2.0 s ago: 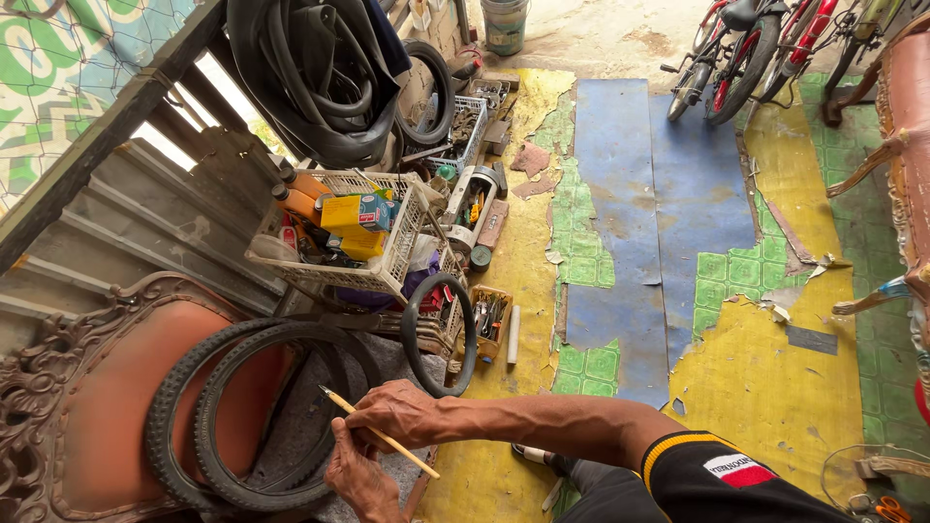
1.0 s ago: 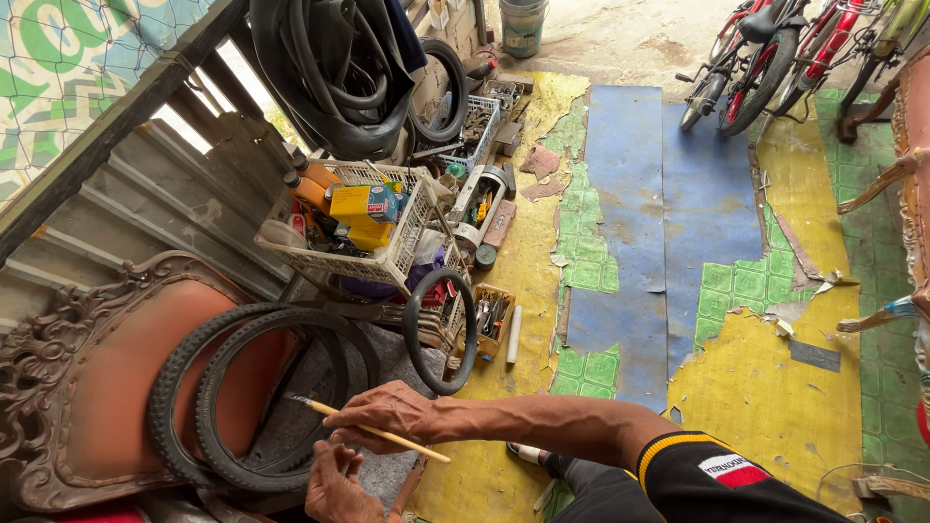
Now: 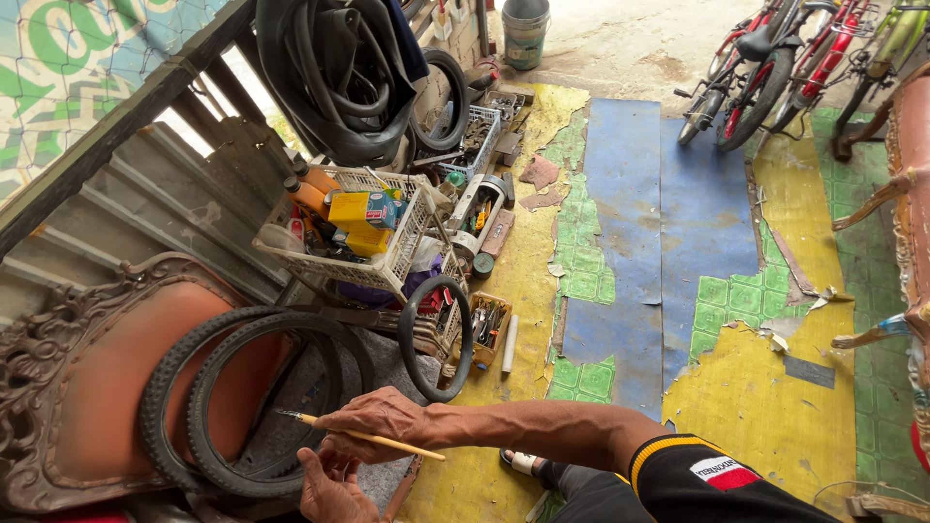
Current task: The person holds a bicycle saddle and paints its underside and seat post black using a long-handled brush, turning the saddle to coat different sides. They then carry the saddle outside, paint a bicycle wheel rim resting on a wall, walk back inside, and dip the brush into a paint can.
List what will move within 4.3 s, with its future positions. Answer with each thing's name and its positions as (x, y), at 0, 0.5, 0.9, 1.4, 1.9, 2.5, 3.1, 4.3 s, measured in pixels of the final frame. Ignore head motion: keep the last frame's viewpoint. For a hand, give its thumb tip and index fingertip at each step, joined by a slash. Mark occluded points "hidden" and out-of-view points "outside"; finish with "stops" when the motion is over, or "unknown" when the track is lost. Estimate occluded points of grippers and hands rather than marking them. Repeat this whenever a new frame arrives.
long wooden-handled paintbrush: (360, 434) (395, 458) (368, 514) outside outside outside outside outside
left hand: (299, 454)/(334, 450) (336, 490)/(355, 475) outside outside outside outside outside outside
right hand: (332, 444)/(316, 423) (362, 475)/(335, 464) outside outside outside outside outside outside

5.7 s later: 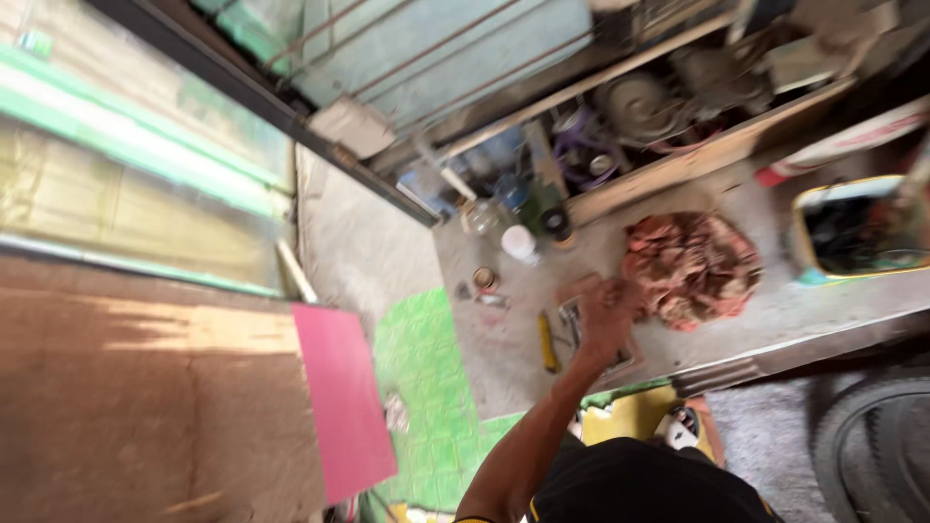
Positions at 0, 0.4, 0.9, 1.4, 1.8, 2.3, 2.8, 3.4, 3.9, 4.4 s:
long wooden-handled paintbrush: hidden (774, 282) (663, 339) (646, 327) (658, 318) (669, 398) (666, 477) outside outside outside
left hand: (639, 286)/(639, 294) (478, 276)/(476, 284) (493, 247)/(482, 251) (493, 257)/(479, 255) (490, 264)/(476, 259) (484, 235)/(470, 236) (515, 288)/(509, 270) outside outside outside

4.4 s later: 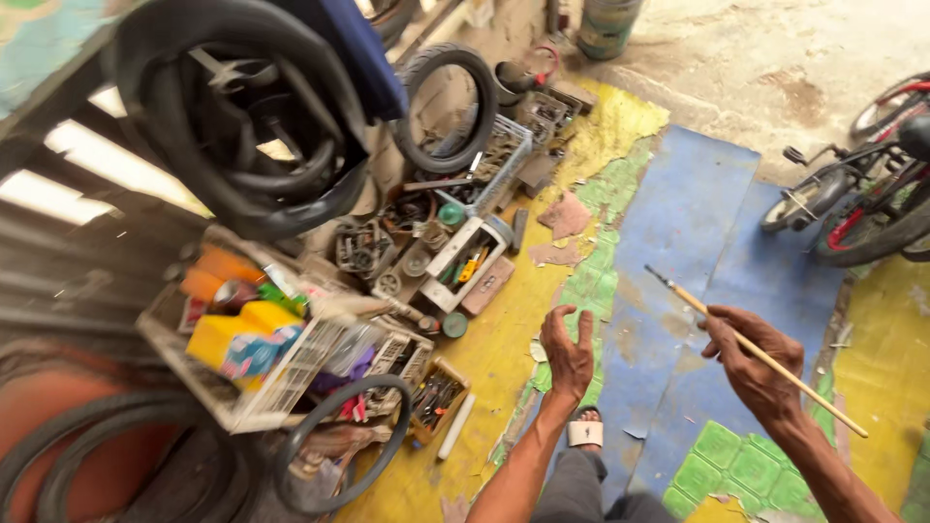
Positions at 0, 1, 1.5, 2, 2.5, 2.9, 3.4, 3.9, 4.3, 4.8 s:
long wooden-handled paintbrush: (756, 350) (727, 138) (682, 105) (638, 129) (590, 141) (580, 145) (575, 147) (576, 144) (578, 139) (582, 134)
left hand: (585, 309)/(570, 306) (627, 168)/(618, 182) (580, 156)/(578, 167) (559, 161)/(555, 171) (540, 154)/(536, 160) (540, 123)/(539, 129) stops
right hand: (711, 323)/(709, 308) (698, 132)/(696, 132) (657, 102)/(656, 110) (620, 128)/(620, 131) (573, 139)/(574, 141) (563, 144)/(564, 144) (559, 146)/(559, 149) (562, 144)/(559, 144) (563, 138)/(560, 139) (564, 133)/(563, 135)

